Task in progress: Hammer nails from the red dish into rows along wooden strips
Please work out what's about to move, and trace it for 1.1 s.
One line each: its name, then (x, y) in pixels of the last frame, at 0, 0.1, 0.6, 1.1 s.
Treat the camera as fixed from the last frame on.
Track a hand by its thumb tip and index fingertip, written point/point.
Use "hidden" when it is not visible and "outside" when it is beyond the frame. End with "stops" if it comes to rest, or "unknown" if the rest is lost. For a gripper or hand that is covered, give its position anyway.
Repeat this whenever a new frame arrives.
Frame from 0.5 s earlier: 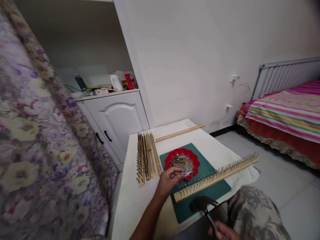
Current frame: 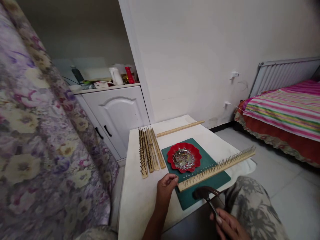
claw hammer: (209, 200) (209, 201) (209, 201) (199, 197)
left hand: (178, 179)/(178, 179) (179, 180)/(179, 181) (181, 183)/(182, 185) (180, 185)/(181, 187)
right hand: (216, 215)/(213, 223) (215, 216)/(213, 223) (216, 217)/(213, 224) (205, 214)/(205, 222)

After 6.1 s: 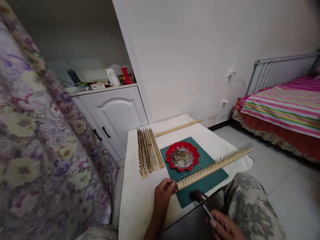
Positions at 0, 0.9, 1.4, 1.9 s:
claw hammer: (203, 204) (203, 204) (204, 204) (196, 196)
left hand: (175, 183)/(175, 186) (177, 184)/(177, 187) (179, 186)/(181, 189) (180, 187)/(182, 190)
right hand: (210, 221)/(213, 230) (210, 220)/(212, 229) (209, 218)/(212, 229) (203, 210)/(204, 220)

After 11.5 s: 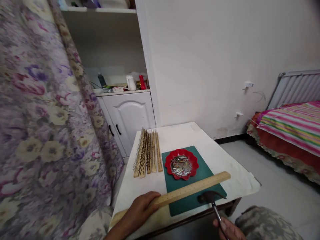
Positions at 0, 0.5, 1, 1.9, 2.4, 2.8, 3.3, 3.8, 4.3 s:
claw hammer: hidden hidden (229, 196) (229, 180) (226, 180) (226, 180) (226, 180) (227, 181) (228, 182)
bare wooden strip with holes: (173, 197) (165, 198) (164, 198) (169, 193) stops
left hand: (159, 206)/(163, 199) (148, 209)/(152, 199) (164, 205)/(167, 194) (185, 163)/(181, 155) (187, 165)/(183, 158) (184, 163)/(186, 161) (176, 158)/(180, 158) (170, 179)/(172, 175) (174, 199)/(174, 193)

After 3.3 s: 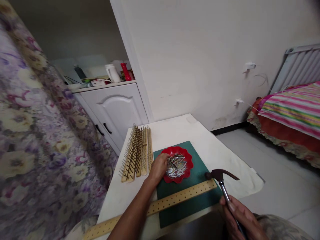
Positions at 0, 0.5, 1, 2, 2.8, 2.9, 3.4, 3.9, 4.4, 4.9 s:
claw hammer: (223, 186) (224, 186) (226, 188) (229, 188) (231, 189) (231, 189) (231, 186) (233, 186) (232, 188) (235, 191)
bare wooden strip with holes: (155, 207) (155, 207) (156, 208) (149, 211) (147, 216) (148, 215) (152, 212) stops
left hand: (167, 159)/(172, 158) (158, 185)/(161, 180) (164, 209)/(165, 201) (159, 196)/(158, 200) (164, 215)/(167, 203) (165, 215)/(167, 200) (180, 160)/(182, 161) unknown
right hand: (229, 203)/(223, 204) (231, 204)/(223, 203) (233, 204)/(225, 203) (236, 205)/(228, 204) (237, 206)/(229, 203) (236, 206)/(229, 203) (237, 205)/(229, 203) (239, 204)/(232, 204) stops

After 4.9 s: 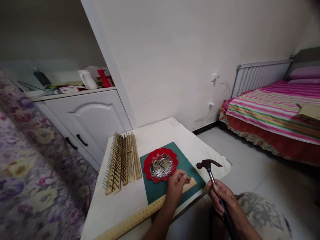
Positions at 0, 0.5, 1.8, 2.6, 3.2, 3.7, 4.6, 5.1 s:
claw hammer: (211, 175) (213, 175) (201, 175) (201, 161) (201, 161) (202, 161) (205, 162) (205, 163)
left hand: (187, 175)/(187, 178) (190, 175)/(191, 177) (190, 178)/(193, 180) (167, 162)/(169, 164) (168, 159)/(168, 162) (169, 160)/(170, 163) (190, 185)/(191, 188) (192, 183)/(193, 187)
right hand: (214, 184)/(210, 186) (216, 185)/(211, 186) (204, 183)/(204, 189) (203, 165)/(201, 170) (203, 165)/(201, 171) (204, 166)/(202, 172) (207, 167)/(205, 172) (207, 168)/(207, 173)

